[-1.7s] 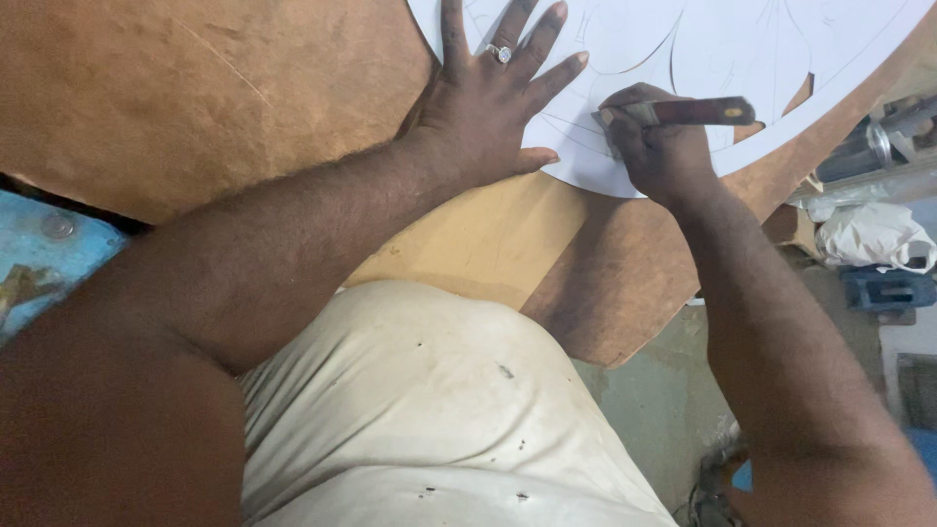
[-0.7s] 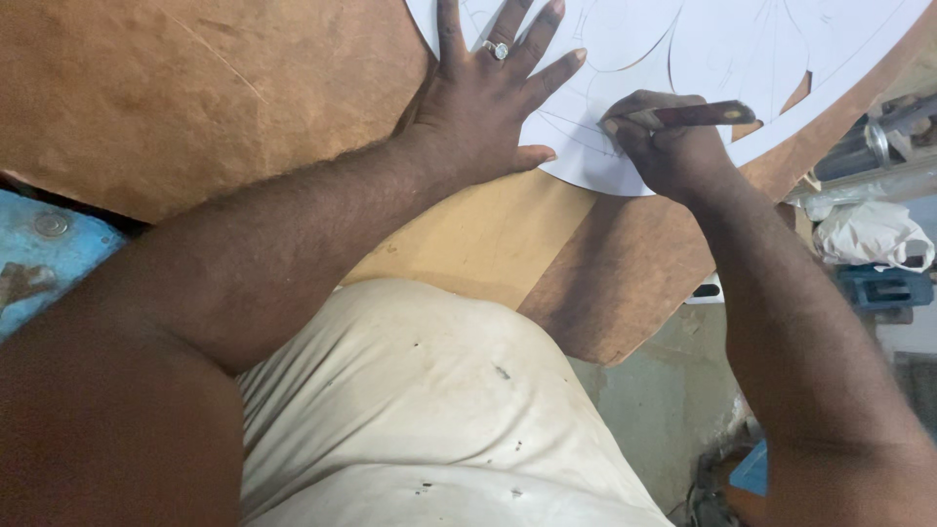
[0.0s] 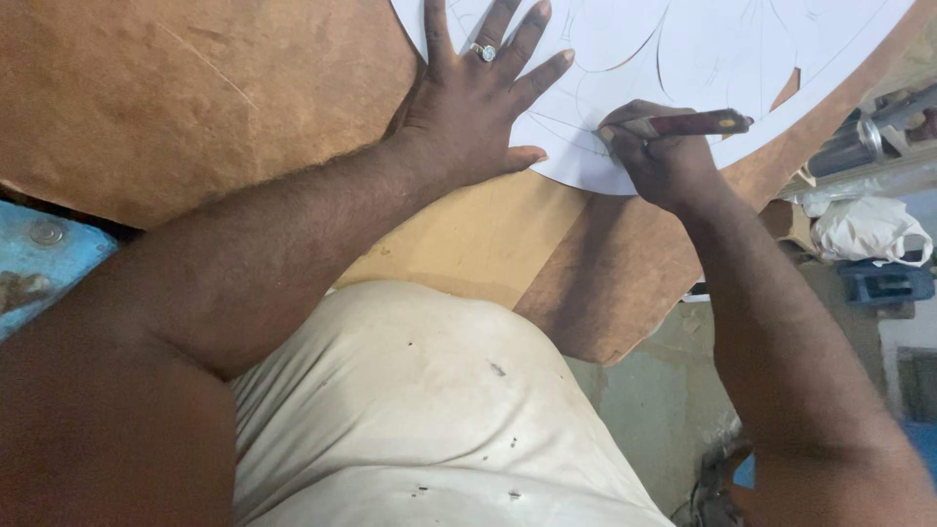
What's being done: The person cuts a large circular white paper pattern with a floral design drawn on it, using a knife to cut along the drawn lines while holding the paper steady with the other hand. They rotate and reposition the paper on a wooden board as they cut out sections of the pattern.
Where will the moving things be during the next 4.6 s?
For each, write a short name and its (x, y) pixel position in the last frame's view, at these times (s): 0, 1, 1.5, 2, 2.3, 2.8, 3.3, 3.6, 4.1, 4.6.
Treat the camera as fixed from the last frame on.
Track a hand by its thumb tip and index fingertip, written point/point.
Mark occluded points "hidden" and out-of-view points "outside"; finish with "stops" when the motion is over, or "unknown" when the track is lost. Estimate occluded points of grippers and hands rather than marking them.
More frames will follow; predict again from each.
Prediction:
round white paper floral pattern: (676, 51) (679, 49) (680, 49) (683, 45) (682, 40) outside outside outside outside outside
knife with reddish handle: (682, 124) (683, 136) (683, 142) (683, 148) (681, 146) (700, 142) (682, 88) (682, 86) (680, 75) (669, 75)
right hand: (612, 133)/(604, 130) (610, 136)/(608, 144) (613, 143)/(609, 144) (612, 145)/(609, 148) (611, 145)/(608, 150) (630, 135)/(623, 140) (617, 70)/(604, 81) (616, 69)/(600, 81) (610, 66)/(593, 82) (602, 78)/(591, 91)

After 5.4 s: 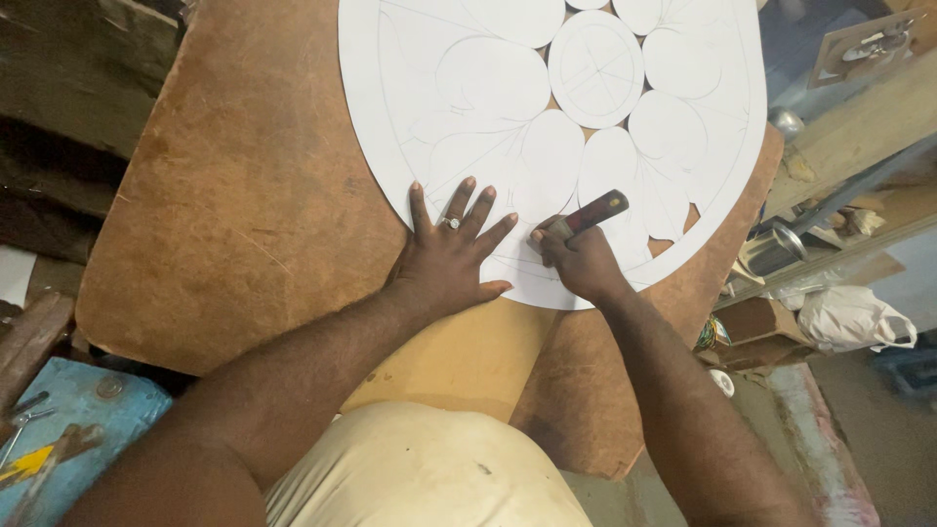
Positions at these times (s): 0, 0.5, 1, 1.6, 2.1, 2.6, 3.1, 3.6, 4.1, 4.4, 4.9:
knife with reddish handle: (581, 220) (579, 219) (580, 218) (577, 218) (574, 222) (571, 225) (570, 228) (570, 230) stops
right hand: (537, 233)/(537, 246) (537, 233)/(538, 245) (536, 236)/(540, 248) (536, 235)/(538, 246) (534, 242)/(547, 256) (537, 249)/(541, 252) (539, 250)/(540, 252) (539, 251)/(541, 251) (540, 255)/(543, 258) (547, 255)/(557, 259) (549, 259)/(556, 261)

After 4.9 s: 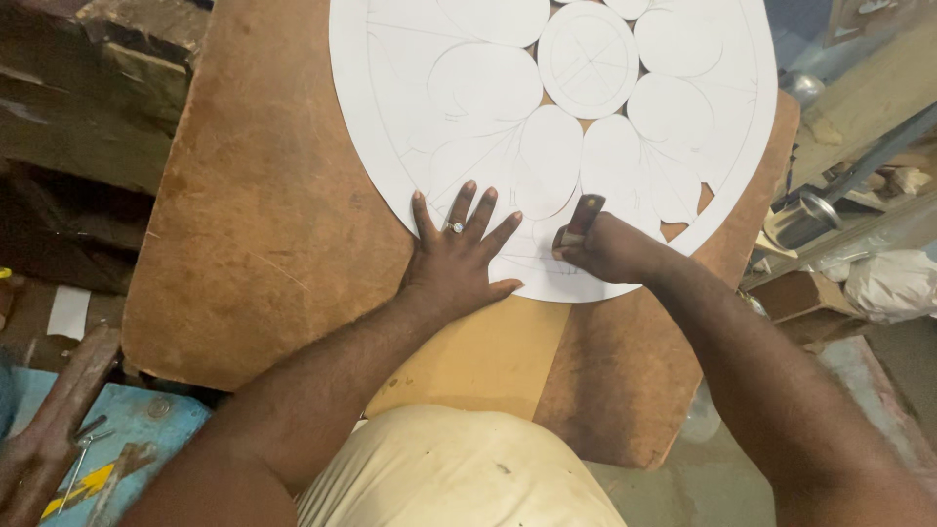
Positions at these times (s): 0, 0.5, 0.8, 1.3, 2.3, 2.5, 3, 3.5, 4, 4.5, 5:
round white paper floral pattern: (586, 69) (584, 75) (586, 77) (588, 74) (584, 76) (586, 68) (590, 65) (587, 67) (533, 83) (558, 75) (545, 72)
knife with reddish handle: (578, 225) (610, 222) (600, 219) (592, 218) (572, 216) (596, 222) (664, 317) (687, 324) (772, 264) (748, 302) (618, 263)
left hand: (516, 286)/(513, 216) (516, 287)/(513, 216) (516, 287)/(514, 216) (516, 287)/(515, 216) (515, 288)/(514, 217) (514, 289)/(513, 216) (515, 286)/(497, 207) (515, 289)/(492, 213) (523, 335)/(527, 273) (504, 308)/(527, 242) (509, 305)/(530, 239)
right hand: (559, 252)/(567, 253) (560, 236)/(558, 243) (549, 224)/(548, 230) (544, 225)/(542, 233) (555, 252)/(577, 257) (561, 251)/(562, 256) (631, 295)/(616, 295) (674, 296)/(644, 292) (742, 231)/(715, 231) (718, 264)/(699, 271) (573, 244)/(564, 244)

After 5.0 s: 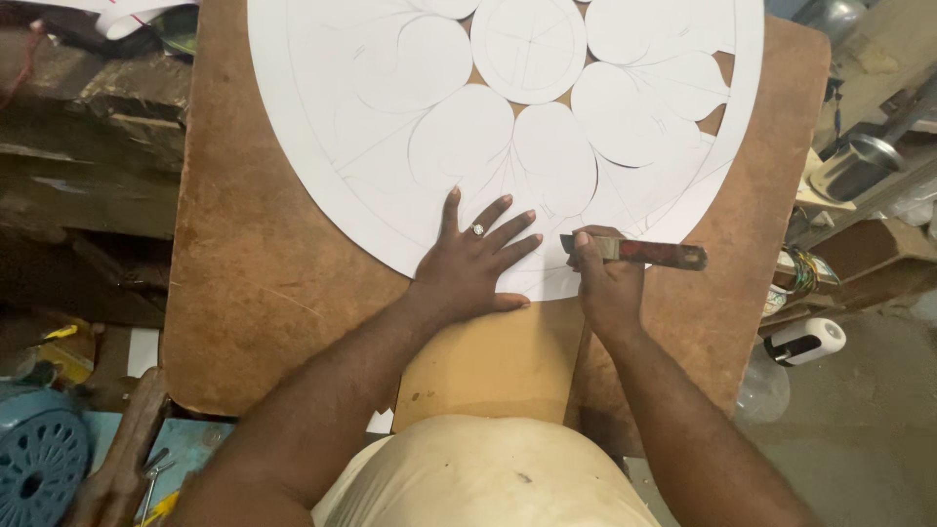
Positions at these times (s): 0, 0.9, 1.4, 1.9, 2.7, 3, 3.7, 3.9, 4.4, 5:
round white paper floral pattern: (527, 59) (516, 44) (517, 43) (517, 46) (519, 52) (520, 84) (523, 93) (523, 91) (527, 108) (526, 107)
knife with reddish handle: (634, 250) (624, 279) (624, 282) (623, 286) (623, 288) (623, 268) (609, 255) (606, 255) (605, 242) (599, 251)
left hand: (523, 307)/(537, 236) (528, 312)/(539, 257) (529, 310)/(532, 249) (529, 310)/(531, 248) (528, 313)/(530, 251) (530, 305)/(527, 238) (534, 307)/(524, 229) stops
right hand: (582, 236)/(575, 237) (575, 267)/(569, 259) (576, 269)/(569, 262) (574, 272)/(569, 264) (575, 274)/(571, 267) (574, 258)/(570, 257) (561, 249)/(561, 255) (560, 249)/(559, 254) (559, 245)/(558, 250) (555, 257)/(555, 264)

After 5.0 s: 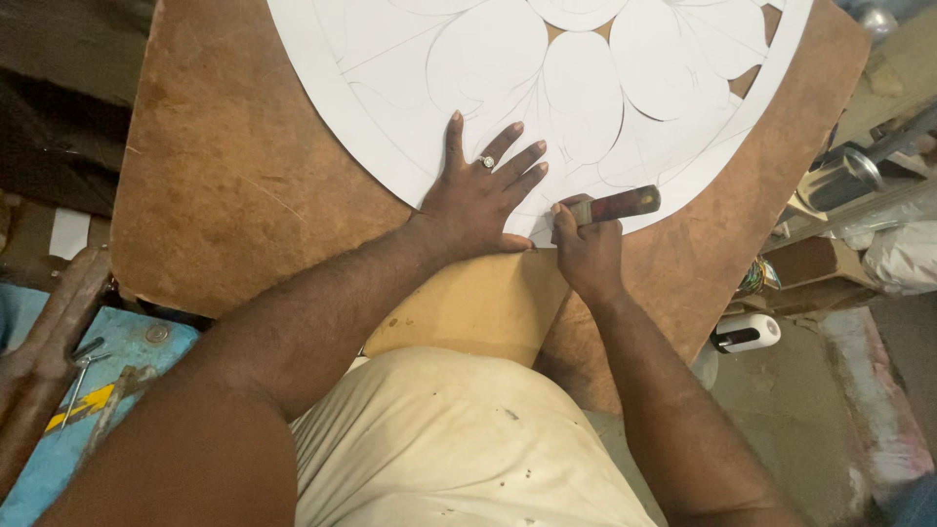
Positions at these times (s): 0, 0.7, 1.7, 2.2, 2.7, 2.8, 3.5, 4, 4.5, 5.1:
round white paper floral pattern: (567, 32) outside outside outside outside outside outside outside outside (570, 15)
knife with reddish handle: (603, 208) (593, 212) (621, 246) (622, 245) (625, 242) (625, 242) (625, 240) (618, 212) (611, 205) (607, 194)
left hand: (527, 253)/(538, 166) (527, 254)/(540, 167) (525, 262)/(546, 216) (523, 261)/(544, 219) (524, 260)/(546, 217) (524, 260)/(546, 215) (534, 238)/(548, 173) (521, 206)/(529, 151) (524, 214)/(529, 150) (527, 213)/(533, 147)
right hand: (558, 206)/(555, 214) (555, 213)/(556, 217) (577, 226)/(570, 221) (576, 226)/(570, 220) (577, 223)/(570, 218) (577, 223)/(570, 218) (578, 221)/(571, 218) (569, 197)/(562, 204) (564, 192)/(559, 200) (560, 189)/(555, 198)

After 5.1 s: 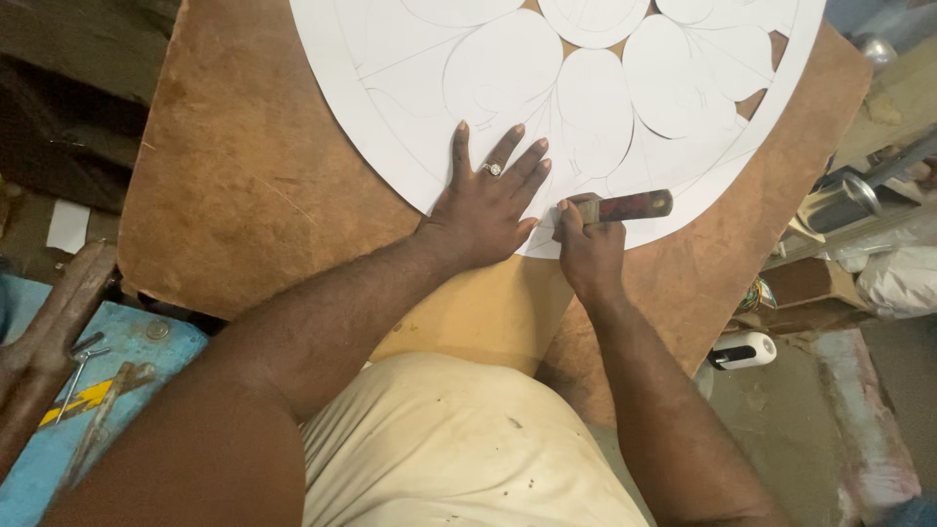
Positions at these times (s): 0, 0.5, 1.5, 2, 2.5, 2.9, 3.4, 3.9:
round white paper floral pattern: (581, 37) (583, 31) outside outside (672, 13) (687, 18) (684, 8) (686, 9)
knife with reddish handle: (611, 209) (605, 219) (631, 250) (694, 253) (618, 243) (606, 192) (601, 161) (604, 165)
left hand: (532, 224)/(541, 161) (533, 223)/(540, 162) (530, 254)/(547, 221) (530, 263)/(552, 226) (486, 211)/(522, 191) (494, 186)/(519, 175) (502, 189)/(519, 180) (501, 200)/(517, 177)
right hand: (565, 203)/(560, 211) (558, 216)/(552, 223) (585, 231)/(575, 229) (663, 224)/(642, 222) (568, 230)/(562, 226) (552, 180)/(550, 190) (552, 159)/(550, 167) (552, 159)/(550, 168)

